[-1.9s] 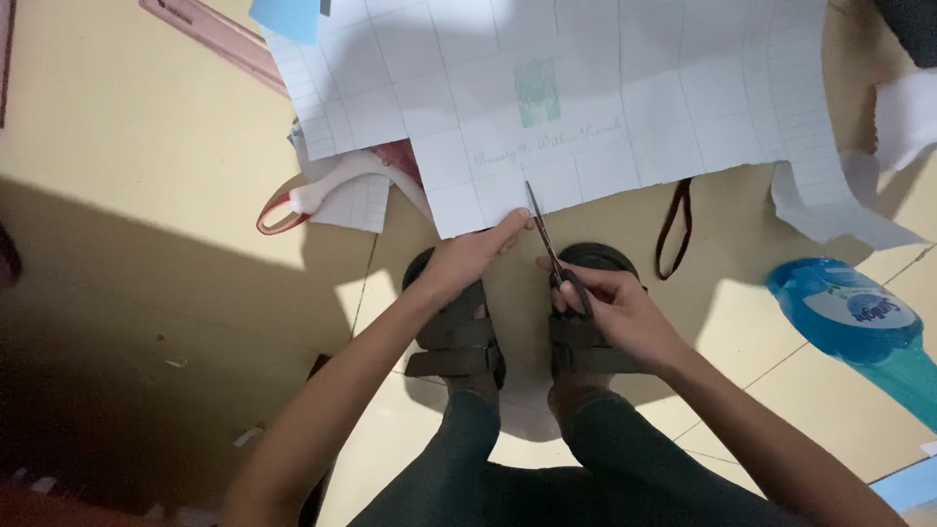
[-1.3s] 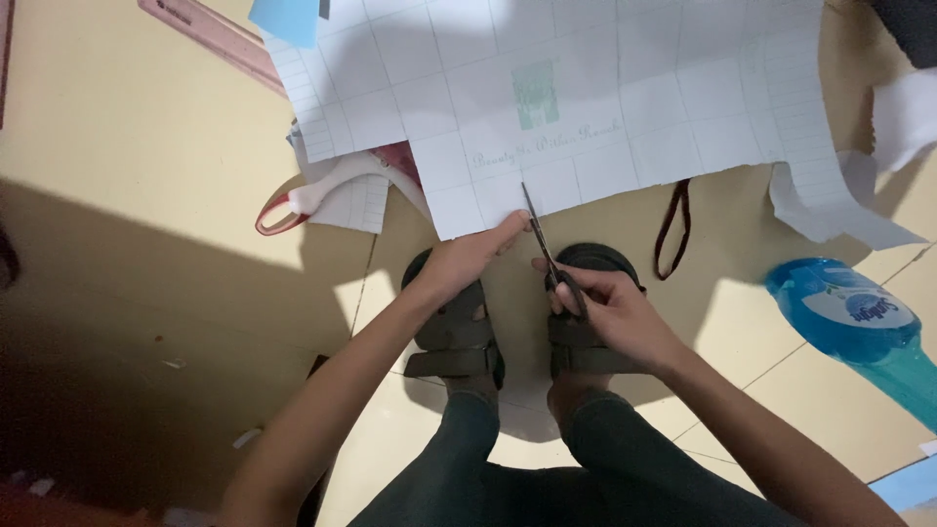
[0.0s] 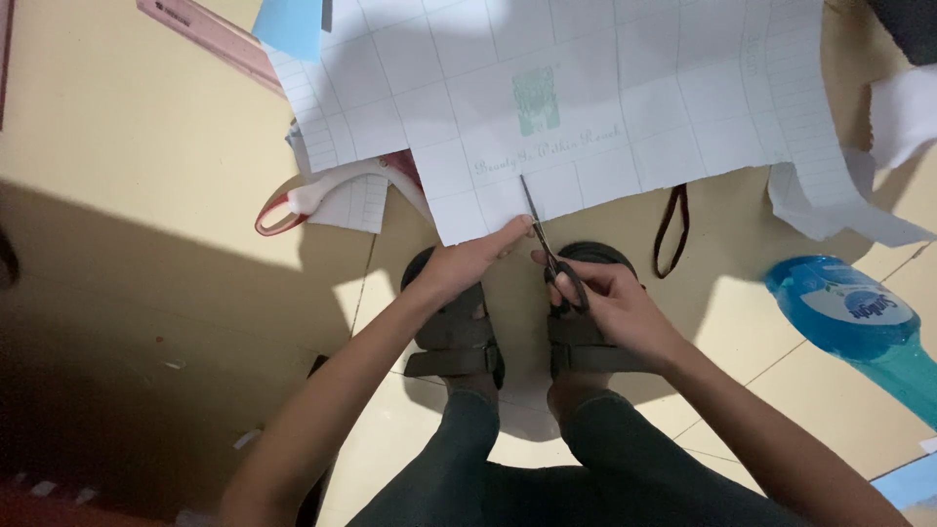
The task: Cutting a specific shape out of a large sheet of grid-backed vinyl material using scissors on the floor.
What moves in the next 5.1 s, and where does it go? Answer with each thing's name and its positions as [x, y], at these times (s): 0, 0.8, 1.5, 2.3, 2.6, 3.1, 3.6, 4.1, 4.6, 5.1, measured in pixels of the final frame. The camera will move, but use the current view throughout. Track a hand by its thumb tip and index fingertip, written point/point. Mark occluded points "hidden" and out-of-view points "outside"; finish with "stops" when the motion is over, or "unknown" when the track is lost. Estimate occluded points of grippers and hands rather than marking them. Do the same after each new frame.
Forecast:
white grid-backed vinyl sheet: [564, 78] [558, 73] [560, 77] [560, 79] [565, 79] [549, 62] [551, 68] [553, 69] stops
left hand: [545, 206]/[524, 240] [524, 210]/[501, 253] [541, 207]/[522, 204] [542, 209]/[507, 200] [553, 203]/[518, 204] [528, 186]/[502, 207] [532, 192]/[505, 206] [529, 173]/[506, 210] [521, 206]/[502, 214] [533, 202]/[508, 207]
right hand: [552, 272]/[536, 291] [550, 276]/[532, 291] [553, 277]/[539, 300] [545, 270]/[539, 298] [558, 269]/[553, 306] [548, 274]/[549, 311] [544, 268]/[547, 307] [542, 269]/[542, 301] stops

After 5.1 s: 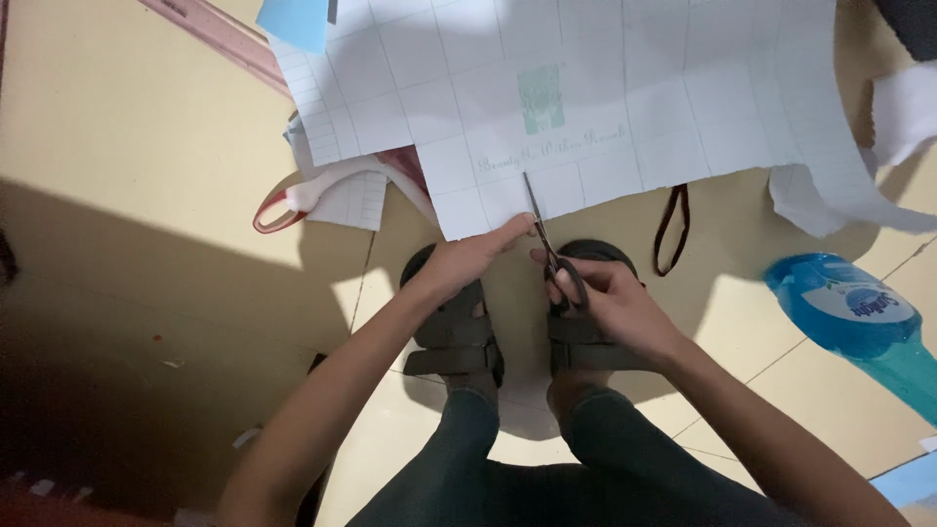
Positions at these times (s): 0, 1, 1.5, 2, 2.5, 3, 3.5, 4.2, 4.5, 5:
white grid-backed vinyl sheet: [567, 76] [558, 70] [555, 77] [559, 73] [544, 61] [546, 66] [550, 62] [551, 65] stops
black-handled scissors: [549, 249] [545, 248] [543, 249] [546, 245] [539, 250] [538, 248] [536, 238] [537, 234] stops
left hand: [541, 205]/[514, 208] [535, 207]/[508, 207] [534, 206]/[499, 203] [537, 201]/[496, 192] [522, 187]/[490, 201] [527, 192]/[486, 189] [529, 197]/[493, 187] [536, 194]/[495, 185] [531, 195]/[489, 185] [538, 201]/[495, 184]
right hand: [548, 264]/[546, 301] [544, 268]/[550, 303] [549, 273]/[547, 300] [547, 267]/[545, 299] [542, 273]/[542, 305] [536, 267]/[535, 300] [533, 263]/[537, 294] [542, 258]/[544, 294] [540, 253]/[544, 289] [537, 249]/[540, 283]

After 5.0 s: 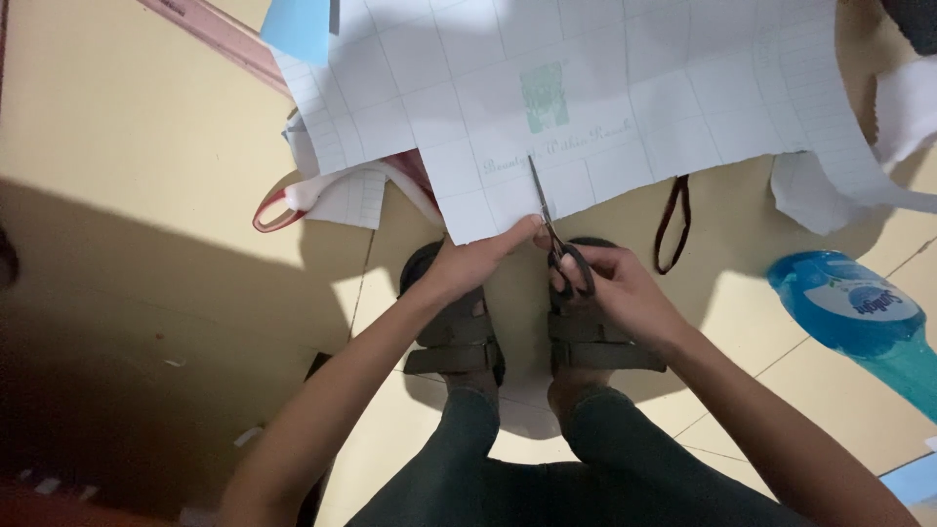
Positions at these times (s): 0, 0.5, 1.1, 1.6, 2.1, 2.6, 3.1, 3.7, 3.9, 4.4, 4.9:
white grid-backed vinyl sheet: [571, 76] [570, 75] [570, 75] [571, 74] [573, 75] [574, 73] [575, 68] [575, 76] [575, 92] [580, 57] [571, 42]
black-handled scissors: [553, 234] [553, 230] [553, 226] [552, 222] [552, 214] [550, 210] [551, 205] [569, 242] [607, 329] [637, 173] [572, 239]
left hand: [555, 210]/[508, 189] [554, 204]/[510, 189] [558, 204]/[517, 192] [556, 204]/[518, 189] [558, 205]/[511, 190] [552, 205]/[517, 191] [554, 204]/[519, 186] [539, 215]/[509, 212] [505, 227]/[530, 249] [490, 179]/[483, 167] [487, 160]/[477, 160]
right hand: [553, 256]/[556, 289] [556, 251]/[557, 278] [559, 252]/[557, 280] [558, 246]/[560, 274] [557, 236]/[560, 269] [555, 229]/[562, 266] [553, 223]/[560, 260] [558, 270]/[586, 239] [609, 363]/[632, 360] [623, 226]/[618, 169] [578, 268]/[564, 239]

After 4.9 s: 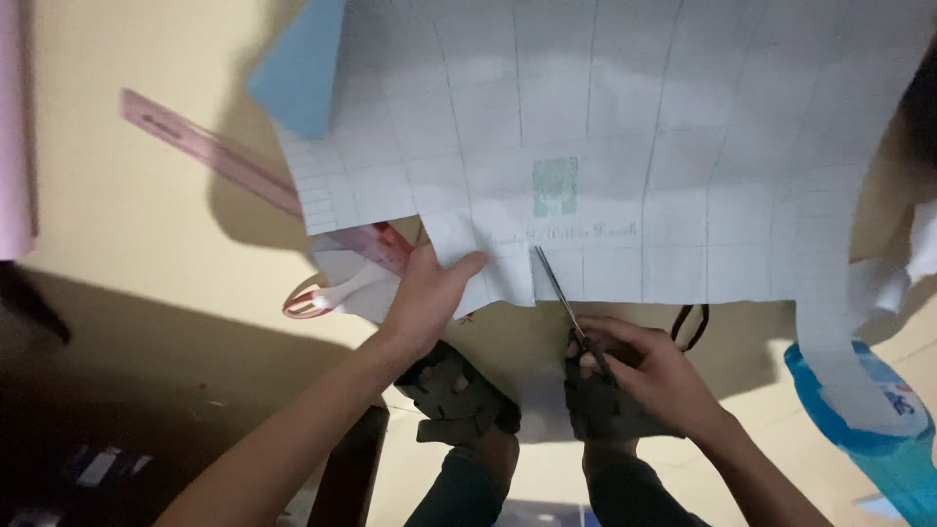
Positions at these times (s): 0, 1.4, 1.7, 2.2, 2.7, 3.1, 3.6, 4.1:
white grid-backed vinyl sheet: [589, 124] [570, 140] stops
black-handled scissors: [577, 326] [553, 305] [558, 299] [554, 297] [557, 295] [556, 293] stops
left hand: [490, 251]/[480, 235] [505, 262]/[469, 247] [512, 255]/[474, 237] [513, 256]/[467, 232] [516, 255]/[473, 236] stops
right hand: [582, 362]/[569, 323] [555, 342]/[543, 325] [556, 334]/[544, 319] [557, 330]/[542, 321] [556, 329]/[546, 319] [550, 319]/[555, 340] [546, 318]/[561, 342] [549, 318]/[568, 340]

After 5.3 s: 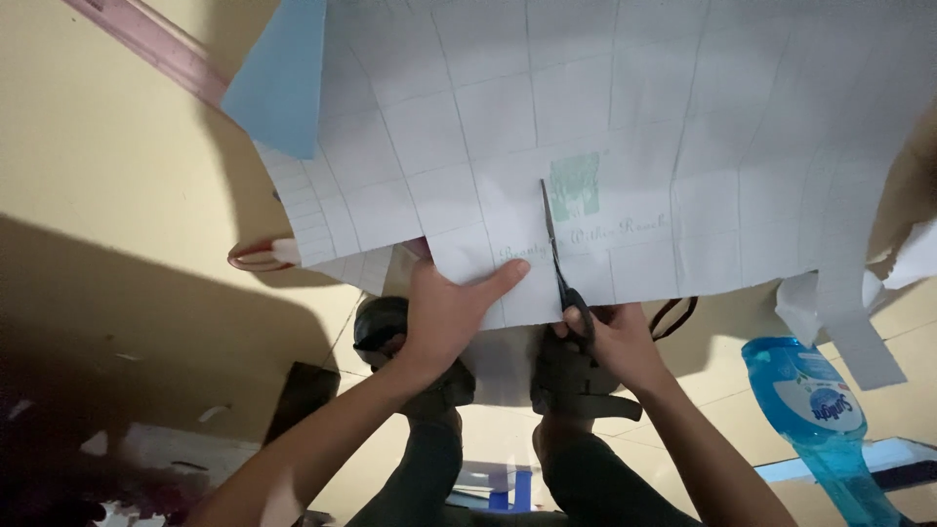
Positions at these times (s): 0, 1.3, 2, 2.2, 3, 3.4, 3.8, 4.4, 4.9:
white grid-backed vinyl sheet: [600, 129] [599, 134] [601, 140] [615, 152] [619, 123] [642, 58] [639, 39] [705, 89] [699, 120]
black-handled scissors: [559, 271] [558, 265] [561, 264] [572, 324] [618, 278] [574, 273] [679, 242] [551, 287] [567, 239]
left hand: [526, 260]/[483, 247] [524, 262]/[484, 250] [522, 266]/[495, 257] [525, 279]/[497, 257] [457, 248]/[469, 225] [445, 224]/[432, 208] [507, 218]/[508, 182] [509, 97]/[515, 114] [522, 117]/[513, 172]
right hand: [562, 309]/[556, 305] [567, 297]/[560, 300] [573, 308]/[575, 296] [575, 372]/[579, 365] [626, 319]/[613, 263] [578, 310]/[576, 260] [657, 256]/[693, 208] [558, 320]/[553, 274] [576, 274]/[563, 234]

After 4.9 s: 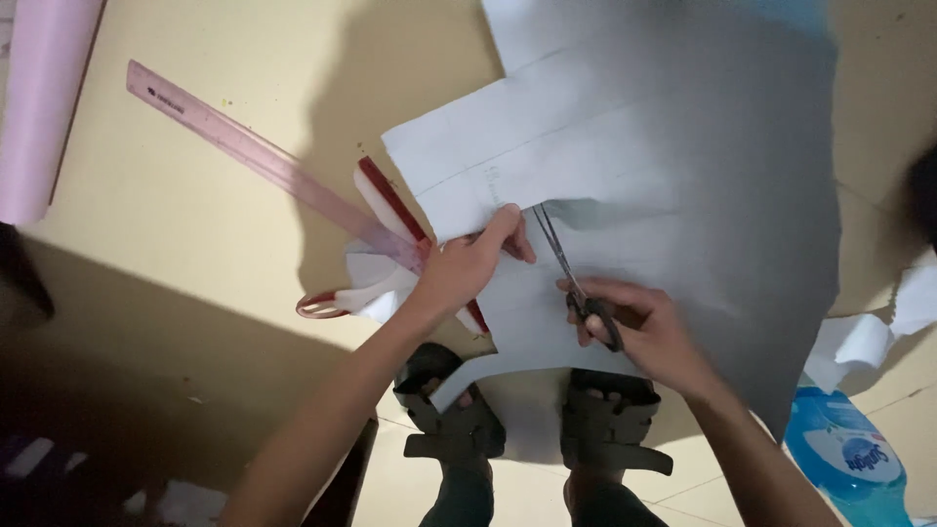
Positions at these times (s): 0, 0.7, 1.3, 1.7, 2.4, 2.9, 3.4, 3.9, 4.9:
white grid-backed vinyl sheet: [659, 190] [651, 189] [647, 187] [657, 182] [674, 178] [645, 77] [664, 182] [648, 198] [473, 167]
black-handled scissors: [575, 287] [582, 276] [582, 261] [582, 255] [555, 298] [627, 429] [660, 351] [726, 422] [592, 364]
left hand: [529, 192]/[527, 233] [533, 192]/[529, 217] [530, 191]/[532, 224] [519, 189]/[541, 237] [474, 29]/[440, 107] [414, 35]/[400, 124] [441, 354]/[431, 347] [378, 243]/[387, 234] [558, 221]/[685, 224]
right hand: [585, 317]/[572, 283] [592, 306]/[575, 273] [595, 292]/[575, 260] [591, 285]/[573, 251] [569, 324]/[538, 293] [649, 453]/[604, 392] [601, 365]/[635, 351] [652, 386]/[710, 388] [585, 388]/[591, 356]

